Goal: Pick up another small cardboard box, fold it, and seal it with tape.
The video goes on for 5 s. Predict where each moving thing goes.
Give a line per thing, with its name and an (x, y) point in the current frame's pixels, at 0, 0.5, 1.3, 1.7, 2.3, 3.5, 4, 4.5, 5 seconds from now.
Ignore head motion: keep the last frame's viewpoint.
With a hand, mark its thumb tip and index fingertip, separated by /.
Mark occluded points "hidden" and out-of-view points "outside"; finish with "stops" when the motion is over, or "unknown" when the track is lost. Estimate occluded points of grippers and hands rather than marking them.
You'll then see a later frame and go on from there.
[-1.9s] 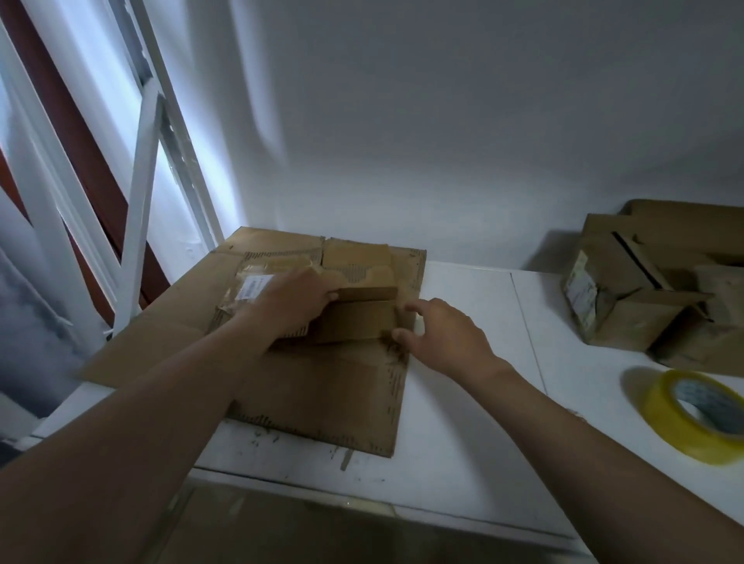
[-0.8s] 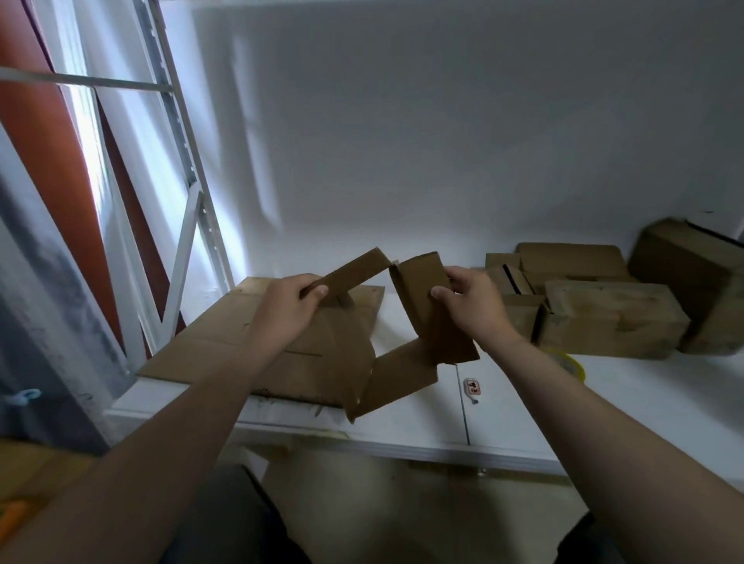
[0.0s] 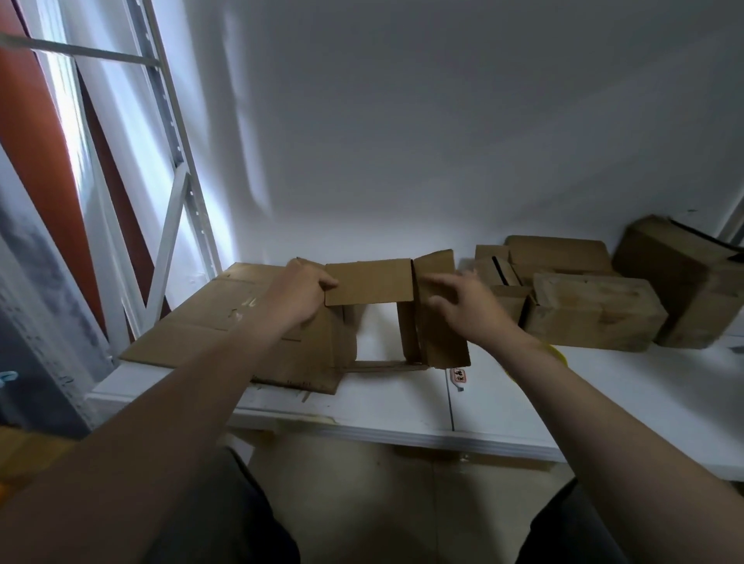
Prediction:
small cardboard box with white label: (384, 314) (382, 317) (369, 317) (380, 308) (392, 298) (401, 344) (424, 341) (441, 348) (449, 347)
yellow tape roll: (553, 356) (553, 356) (553, 356) (553, 356) (553, 356) (553, 356) (553, 356) (553, 356) (531, 360)
left hand: (306, 283)/(335, 281) (308, 286)/(340, 278) (311, 290)/(341, 265) (342, 282)/(346, 277) (372, 314)/(363, 299) (367, 302)/(360, 288) (388, 305)/(382, 294) (394, 332)/(405, 320) (431, 326)/(435, 331)
right hand: (427, 300)/(422, 273) (415, 329)/(432, 262) (370, 322)/(388, 281) (389, 302)/(391, 287) (368, 352)/(393, 299) (415, 371)/(399, 324) (436, 366)/(422, 327) (444, 370)/(431, 338) (529, 373)/(527, 358)

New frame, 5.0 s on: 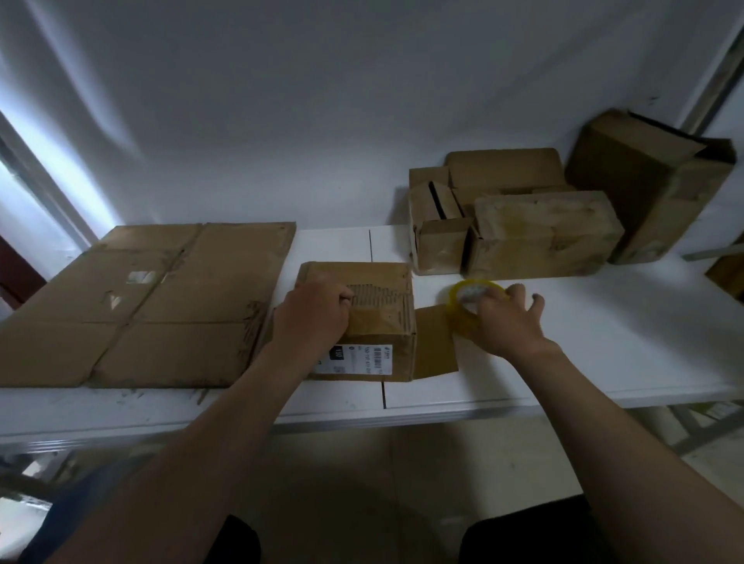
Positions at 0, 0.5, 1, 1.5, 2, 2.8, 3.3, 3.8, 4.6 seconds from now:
yellow tape roll: (474, 306) (440, 255) (335, 256) (322, 258) (333, 257) (336, 259) (340, 263) (379, 267) (400, 268)
left hand: (344, 290)/(353, 293) (346, 291)/(349, 285) (309, 245)/(311, 228) (329, 269)/(314, 240) (323, 264)/(323, 266) (298, 261)/(301, 274) (301, 274)/(305, 277) (303, 269)/(303, 278) (278, 270)/(264, 267)
right hand: (471, 324)/(469, 306) (438, 250)/(441, 252) (342, 259)/(346, 258) (334, 263)/(326, 250) (338, 279)/(335, 244) (337, 269)/(340, 240) (342, 265)/(339, 227) (406, 264)/(377, 225) (430, 274)/(413, 227)

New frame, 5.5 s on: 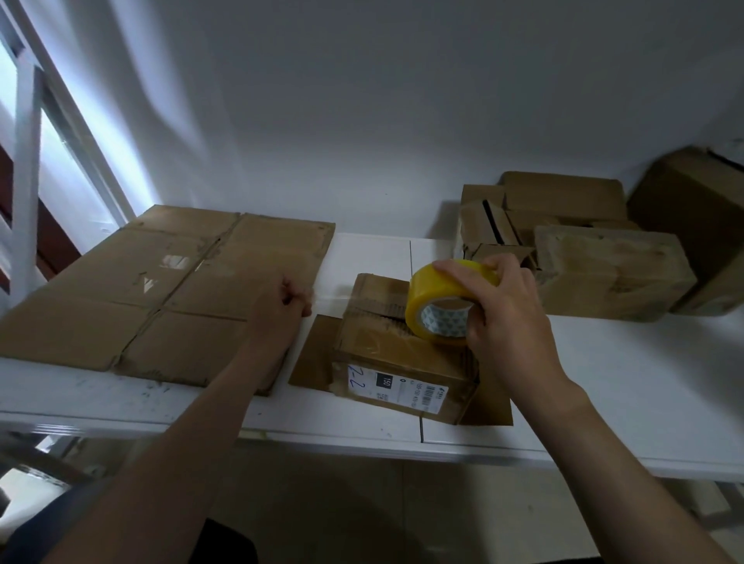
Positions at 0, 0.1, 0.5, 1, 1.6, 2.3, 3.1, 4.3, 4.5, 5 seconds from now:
small cardboard box with white label: (401, 352) (401, 352) (401, 352) (401, 352) (398, 360) (417, 357) (424, 356) (421, 339) (416, 333) (401, 320)
yellow tape roll: (450, 302) (449, 302) (446, 302) (441, 303) (441, 308) (455, 303) (539, 323) (531, 357) (521, 362) (451, 385)
left hand: (302, 293)/(300, 300) (305, 302)/(298, 305) (329, 327)/(331, 329) (337, 331)/(333, 339) (372, 319)/(369, 328) (399, 349)/(369, 297) (410, 352)/(375, 294) (486, 367)/(474, 317) (452, 355)/(455, 312) (383, 326)/(406, 304)
right hand: (468, 309)/(443, 258) (466, 308)/(441, 259) (463, 306)/(441, 258) (464, 306)/(436, 262) (471, 310)/(434, 265) (483, 311)/(446, 267) (533, 321)/(495, 298) (524, 357)/(493, 331) (511, 354)/(489, 316) (436, 370)/(431, 330)

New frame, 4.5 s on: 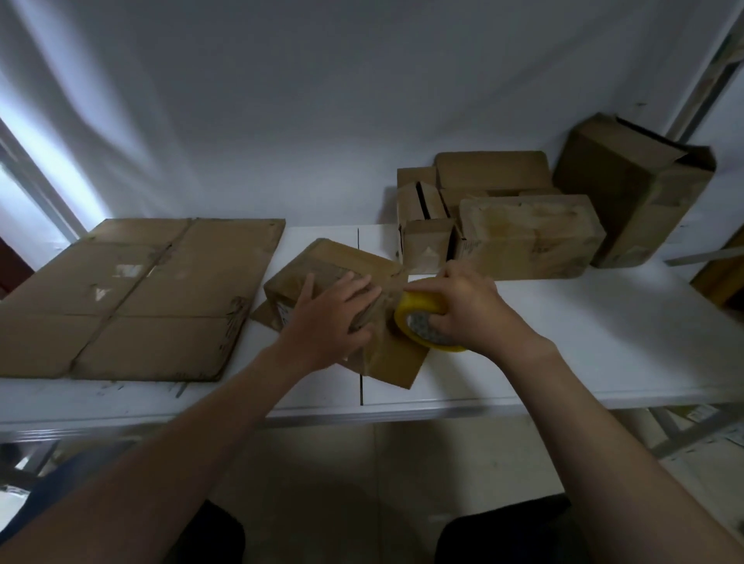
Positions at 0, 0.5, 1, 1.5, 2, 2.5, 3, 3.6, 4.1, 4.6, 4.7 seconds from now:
small cardboard box with white label: (339, 305) (328, 295) (323, 293) (323, 292) (315, 289) (301, 340) (295, 352) stops
yellow tape roll: (430, 319) (363, 343) (326, 354) (322, 362) (295, 434) (295, 434) (295, 434) (291, 441) (290, 477) (293, 461) (294, 462)
left hand: (373, 321)/(378, 283) (313, 303)/(334, 281) (289, 306)/(316, 284) (291, 304)/(314, 287) (287, 307)/(309, 286) (259, 361)/(283, 334) (248, 371)/(276, 346) (286, 407)/(277, 389) (294, 420)/(292, 427) (292, 422)/(291, 414) (292, 419)/(285, 414)
right hand: (424, 313)/(402, 282) (348, 332)/(344, 298) (298, 364)/(321, 312) (286, 355)/(319, 326) (326, 281)/(331, 270) (313, 344)/(316, 322) (292, 365)/(306, 335) (277, 381)/(289, 340) (281, 383)/(287, 340) (289, 394)/(290, 334) (304, 351)/(310, 312)

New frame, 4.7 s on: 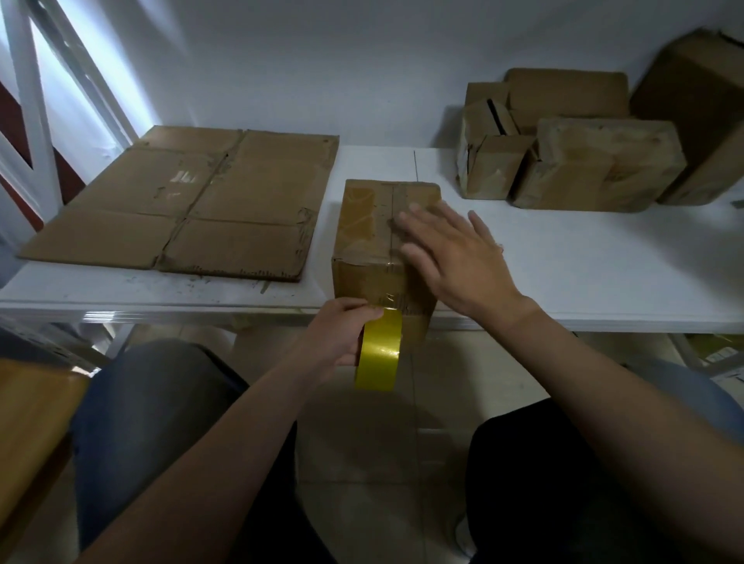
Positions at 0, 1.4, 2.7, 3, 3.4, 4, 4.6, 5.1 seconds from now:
yellow tape roll: (379, 350) (382, 349) (382, 364) (380, 367) (380, 367) (375, 378) (363, 371) (349, 363)
small pink and white cutter: (492, 250) (487, 209) (389, 294) (385, 301) (402, 305) (403, 295) (481, 274) (491, 280)
left hand: (384, 311)/(376, 307) (390, 308)/(379, 307) (390, 318)/(388, 314) (390, 320)/(386, 316) (392, 321)/(390, 317) (389, 332)/(388, 328) (385, 325)/(384, 323) (367, 317)/(365, 316)
right hand: (406, 246)/(405, 213) (460, 200)/(458, 204) (389, 299)/(381, 284) (388, 303)/(381, 295) (400, 311)/(394, 308) (402, 300)/(399, 290) (476, 262)/(474, 254) (381, 263)/(384, 240)

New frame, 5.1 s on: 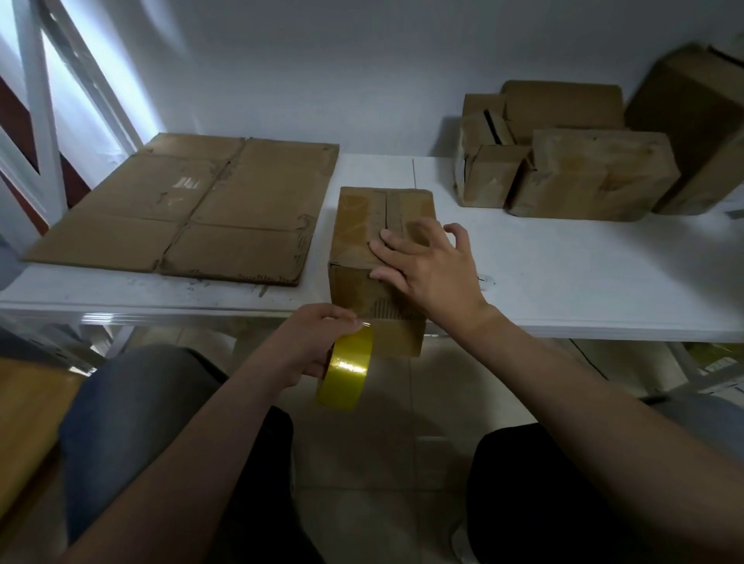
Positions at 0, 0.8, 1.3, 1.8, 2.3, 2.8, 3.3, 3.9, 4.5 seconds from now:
small cardboard box with white label: (381, 258) (386, 261) (386, 261) (386, 261) (386, 261) (386, 261) (381, 243) (377, 229) (379, 230)
yellow tape roll: (345, 366) (353, 366) (377, 320) (406, 317) (508, 282) (472, 270) (453, 263) (448, 258) (441, 262)
left hand: (363, 321)/(362, 320) (345, 321)/(345, 318) (341, 289)/(354, 288) (354, 270)/(358, 274) (303, 249)/(301, 243) (312, 250)/(316, 253) (322, 236)/(330, 236) (422, 269)/(416, 235) (346, 215)/(334, 207)
right hand: (377, 267)/(382, 245) (366, 286)/(394, 251) (358, 363)/(381, 283) (412, 365)/(401, 303) (502, 308)/(479, 283) (467, 289)/(447, 270) (445, 281)/(431, 265) (439, 273)/(428, 256) (431, 274)/(422, 255)

